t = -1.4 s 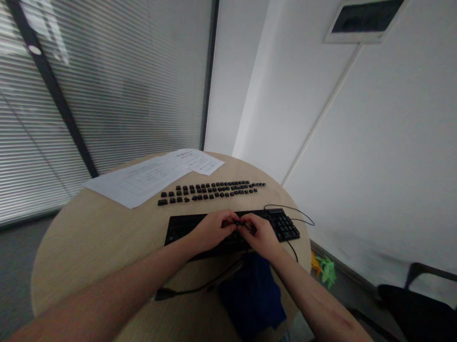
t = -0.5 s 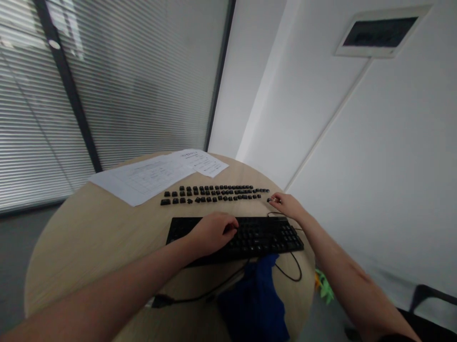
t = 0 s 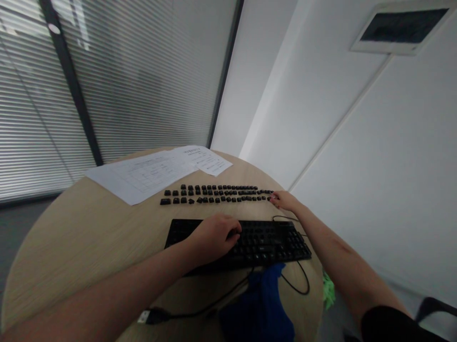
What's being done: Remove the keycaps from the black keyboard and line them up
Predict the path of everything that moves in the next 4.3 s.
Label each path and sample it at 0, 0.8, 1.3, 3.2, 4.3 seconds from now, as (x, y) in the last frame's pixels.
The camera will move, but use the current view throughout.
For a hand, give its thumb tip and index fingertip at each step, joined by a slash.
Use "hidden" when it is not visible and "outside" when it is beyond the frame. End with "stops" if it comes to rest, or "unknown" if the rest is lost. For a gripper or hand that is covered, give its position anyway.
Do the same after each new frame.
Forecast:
wire keycap puller: (291, 208) (308, 217) (307, 221) (307, 240) (265, 263)
left hand: (236, 236)/(239, 235) (234, 236)/(237, 232) (235, 239)/(238, 232) (238, 240)/(242, 233) (250, 249)/(252, 246)
right hand: (271, 200)/(272, 201) (308, 206)/(299, 213) (301, 222)/(298, 223) (300, 238)/(294, 236) (267, 269)/(258, 266)

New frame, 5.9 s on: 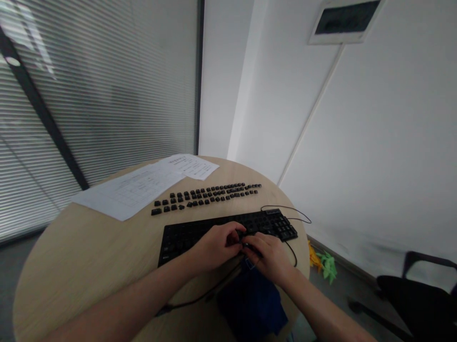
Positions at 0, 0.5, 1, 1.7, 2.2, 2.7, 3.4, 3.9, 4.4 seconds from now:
wire keycap puller: (248, 254) (270, 205) hidden hidden (299, 209) (291, 212) (295, 210) (297, 208) (287, 201)
black keycap: (242, 241) (260, 204) (261, 196) (260, 193) stops
left hand: (239, 247)/(246, 234) (235, 239)/(241, 229) (233, 239)/(239, 234) (232, 240)/(238, 235) (227, 234)/(232, 232) (223, 231)/(226, 230) (222, 231)/(225, 225) (225, 234)/(225, 221) (225, 235)/(226, 221)
right hand: (244, 248)/(242, 244) (262, 207)/(261, 203) (262, 197)/(264, 197) (262, 193)/(262, 190) (306, 198)/(290, 200) (284, 207)/(284, 204) unknown

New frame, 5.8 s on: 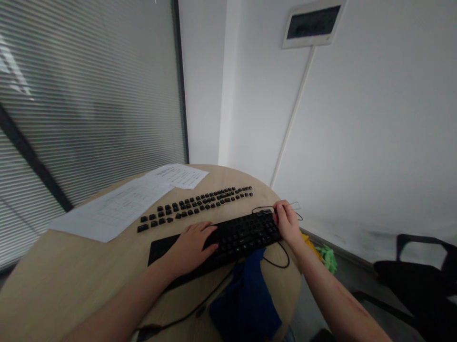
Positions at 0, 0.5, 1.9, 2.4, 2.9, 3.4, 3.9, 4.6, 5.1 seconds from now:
wire keycap puller: (283, 209) (237, 237) (238, 231) (238, 234) (235, 237) stops
left hand: (216, 244)/(217, 229) (221, 236)/(217, 241) (220, 238)/(216, 243) (221, 238)/(216, 244) (222, 243)/(219, 248) (222, 244)/(220, 247) (223, 246)/(219, 250) (223, 245)/(220, 247) (223, 241)/(221, 244)
right hand: (275, 204)/(271, 209) (236, 235)/(229, 238) (243, 229)/(234, 231) (237, 233)/(229, 234) (229, 238)/(223, 236) stops

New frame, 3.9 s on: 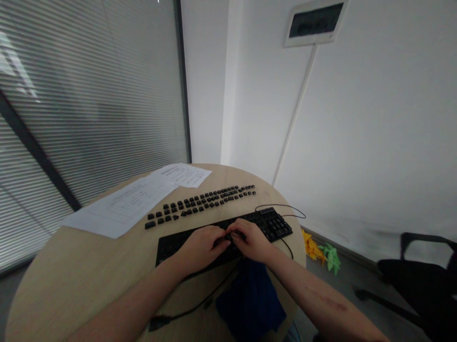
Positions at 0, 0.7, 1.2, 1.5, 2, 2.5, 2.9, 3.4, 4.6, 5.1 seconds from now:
wire keycap puller: (239, 236) (240, 235) (242, 234) (242, 234) (241, 234) (242, 232) (242, 232) (243, 232) (271, 191) hidden
black keycap: (228, 236) (228, 235) (229, 233) (228, 231) (227, 233) (227, 231) (227, 229) (227, 229) (262, 191) (259, 192)
left hand: (228, 242)/(224, 246) (228, 241)/(225, 243) (228, 237)/(226, 241) (228, 235)/(227, 240) (228, 238)/(230, 237) (228, 237)/(221, 242) (228, 234)/(224, 237) (227, 233)/(228, 236) (225, 238)/(227, 243) (225, 241)/(226, 247)
right hand: (234, 236)/(226, 236) (235, 236)/(226, 235) (235, 236)/(228, 233) (234, 235)/(230, 232) (232, 236)/(227, 231) (232, 234)/(227, 230) (232, 235)/(228, 230) (232, 233)/(229, 231) (263, 193)/(263, 193) (261, 193)/(261, 193)

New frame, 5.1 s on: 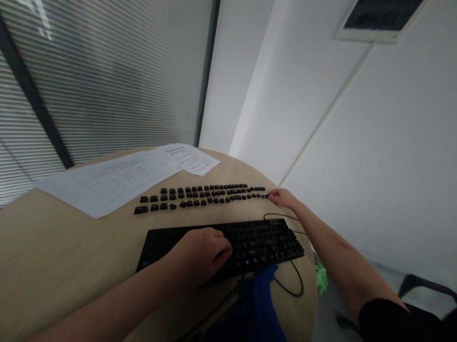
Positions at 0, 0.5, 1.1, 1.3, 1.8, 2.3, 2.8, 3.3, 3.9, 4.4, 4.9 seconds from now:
wire keycap puller: hidden hidden (297, 227) (294, 226) (292, 226) (308, 220) (305, 224) (305, 221) (302, 222) (297, 221) (305, 224)
left hand: (227, 251)/(227, 257) (221, 237)/(220, 243) (221, 241)/(224, 229) (225, 257)/(230, 234) stops
right hand: (270, 197)/(269, 197) (283, 180)/(278, 184) (288, 225)/(294, 235) (282, 227)/(292, 236) (280, 228)/(293, 238) (302, 209)/(300, 219) (302, 217)/(302, 225) (304, 214)/(302, 222) (297, 214)/(298, 223) (288, 223)/(292, 227) (297, 221)/(297, 226)

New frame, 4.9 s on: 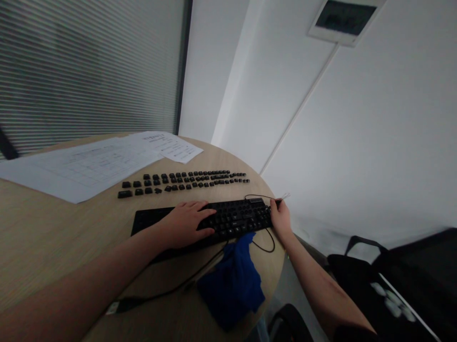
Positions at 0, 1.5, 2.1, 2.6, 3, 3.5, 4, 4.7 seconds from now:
wire keycap puller: (278, 201) (249, 240) (254, 219) (243, 234) (244, 230) hidden hidden (248, 201)
black keycap: hidden (229, 227) (223, 215) (231, 222) (232, 221) (254, 181) (252, 182) (257, 178)
left hand: (214, 231)/(215, 212) (223, 230)/(227, 223) (217, 218)/(224, 211) (224, 223)/(231, 219) (222, 227)/(230, 212) (209, 219)/(212, 217) (206, 222)/(208, 222) (205, 227)/(204, 225)
right hand: (271, 199)/(271, 204) (236, 240)/(236, 239) (256, 221)/(248, 225) (234, 235)/(233, 233) (241, 228)/(238, 224) (256, 183)/(257, 182) (253, 184)/(255, 185) (242, 199)/(234, 201)

